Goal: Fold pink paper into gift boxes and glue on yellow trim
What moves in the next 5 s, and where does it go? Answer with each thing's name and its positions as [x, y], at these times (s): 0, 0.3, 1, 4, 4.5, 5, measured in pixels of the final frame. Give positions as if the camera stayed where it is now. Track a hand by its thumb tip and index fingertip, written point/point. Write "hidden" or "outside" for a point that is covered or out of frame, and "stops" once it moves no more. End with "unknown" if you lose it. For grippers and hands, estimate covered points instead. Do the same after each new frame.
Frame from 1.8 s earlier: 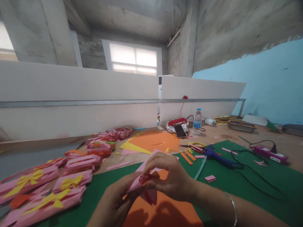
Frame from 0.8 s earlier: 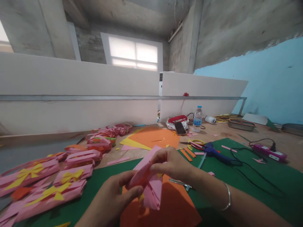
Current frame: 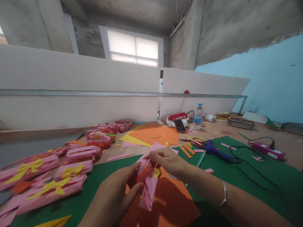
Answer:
pink paper gift box with yellow handle: [148, 178] [140, 170] [139, 168] hidden [138, 177] [136, 178]
blue hot glue gun: [214, 151] [214, 151] [214, 151] [171, 191] [167, 195] [172, 195]
left hand: [141, 182]/[142, 166] [138, 173]/[138, 163] [136, 169]/[134, 158] unknown
right hand: [148, 153]/[148, 165] [142, 175]/[145, 153] [148, 193]/[140, 183] [180, 191]/[177, 191] [180, 188]/[176, 189] [188, 192]/[181, 192]

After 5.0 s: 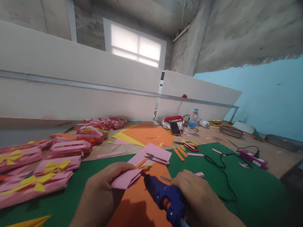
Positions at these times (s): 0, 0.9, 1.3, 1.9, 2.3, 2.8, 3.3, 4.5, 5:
pink paper gift box with yellow handle: [129, 178] [124, 167] [122, 162] [126, 165] [135, 176] [142, 171] [142, 171] [144, 171] [144, 168]
blue hot glue gun: [165, 196] [199, 157] [214, 157] stops
right hand: [180, 194]/[173, 195] [206, 163]/[201, 159] [171, 168]/[167, 156] [138, 199]/[137, 186] [147, 186]/[143, 186] [141, 184]/[143, 178] [137, 186]/[143, 180] [146, 175]/[151, 170] [149, 176]/[147, 151]

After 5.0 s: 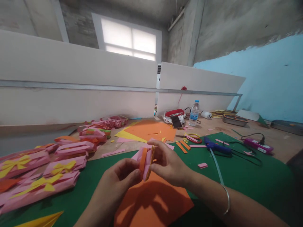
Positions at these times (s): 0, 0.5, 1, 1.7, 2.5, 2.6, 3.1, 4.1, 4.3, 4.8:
pink paper gift box with yellow handle: [145, 163] [143, 165] [142, 170] [143, 171] [134, 162] [132, 160] [134, 160] [139, 169] [138, 170] [137, 171]
left hand: [145, 168]/[141, 168] [147, 172]/[146, 162] [150, 170]/[149, 162] [151, 172]/[152, 167] [142, 161]/[142, 156] [140, 160]/[141, 154] [142, 163]/[144, 155] [142, 167]/[142, 163] [142, 166]/[143, 164] [144, 172]/[145, 170]
right hand: [151, 171]/[147, 147] [149, 170]/[147, 146] [151, 168]/[146, 149] [154, 160]/[146, 156] [145, 173]/[141, 148] [147, 169]/[143, 154] [146, 173]/[145, 168] [151, 163]/[152, 169] [147, 162]/[146, 163] [145, 170]/[145, 173]

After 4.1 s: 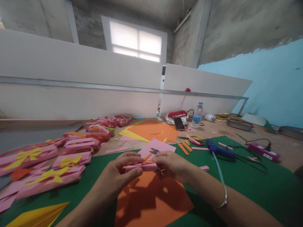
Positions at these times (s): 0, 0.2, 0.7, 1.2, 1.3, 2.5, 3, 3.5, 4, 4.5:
pink paper gift box with yellow handle: [141, 167] [140, 168] [140, 169] [141, 173] [141, 173] [142, 170] [137, 165] [132, 160] [132, 163] [133, 164]
blue hot glue gun: [218, 150] [218, 150] [218, 150] [218, 150] [218, 150] hidden [220, 150] [217, 143] stops
small thread snips: [157, 152] [157, 152] [157, 152] [157, 152] [157, 152] [157, 152] [157, 152] [157, 152] [159, 149] [145, 155]
left hand: [145, 165]/[144, 162] [144, 165]/[145, 163] [147, 170]/[147, 168] [148, 174]/[152, 169] [148, 173]/[152, 169] [145, 164]/[149, 167] unknown
right hand: [153, 162]/[154, 168] [150, 160]/[148, 162] [148, 168]/[147, 171] [151, 168]/[152, 174] [151, 167]/[152, 174] [186, 144]/[182, 151] [218, 171]/[214, 171] [170, 158]/[171, 155] [168, 150]/[167, 150] [153, 161]/[148, 157]

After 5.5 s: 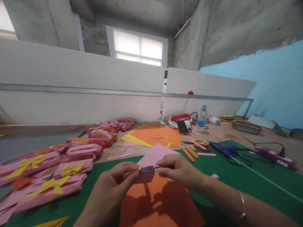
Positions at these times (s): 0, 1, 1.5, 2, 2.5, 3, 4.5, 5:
pink paper gift box with yellow handle: [140, 175] [141, 178] [137, 168] [134, 166] [133, 165] [129, 164] [146, 169] [148, 168]
small thread snips: [152, 169] [154, 162] [156, 156] [170, 143] [173, 137] [186, 142] [195, 146] [195, 146]
left hand: [143, 171]/[143, 174] [143, 170]/[144, 174] [139, 162]/[143, 157] [134, 159]/[138, 152] [133, 158]/[136, 153] [130, 160]/[133, 153] unknown
right hand: [158, 174]/[154, 175] [158, 165]/[154, 168] [155, 180]/[151, 161] [163, 146]/[156, 148] [167, 147]/[163, 152] [190, 144]/[188, 144] [158, 167]/[155, 170] [160, 170]/[158, 163]

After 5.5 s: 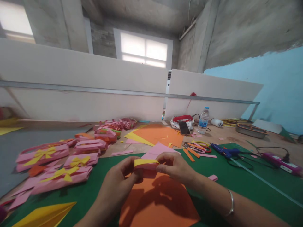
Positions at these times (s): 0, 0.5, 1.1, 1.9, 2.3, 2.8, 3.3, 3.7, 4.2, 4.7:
pink paper gift box with yellow handle: [146, 167] [146, 170] [146, 169] [152, 165] [150, 163] [152, 160] [150, 160] [149, 161] [148, 161] [151, 164]
left hand: [146, 168]/[146, 165] [149, 169]/[149, 165] [148, 168]/[149, 163] [149, 167]/[145, 166] [144, 165]/[144, 166] [144, 163]/[140, 165] [144, 163]/[137, 171] [145, 162]/[136, 171] [144, 161]/[137, 169] [145, 165]/[137, 174]
right hand: [155, 169]/[155, 166] [155, 170]/[154, 168] [155, 170]/[152, 164] [162, 157]/[159, 157] [158, 155]/[162, 164] [161, 154]/[166, 162] [159, 157]/[163, 166] [155, 162]/[160, 166] [160, 166]/[155, 161] [160, 167]/[158, 165]

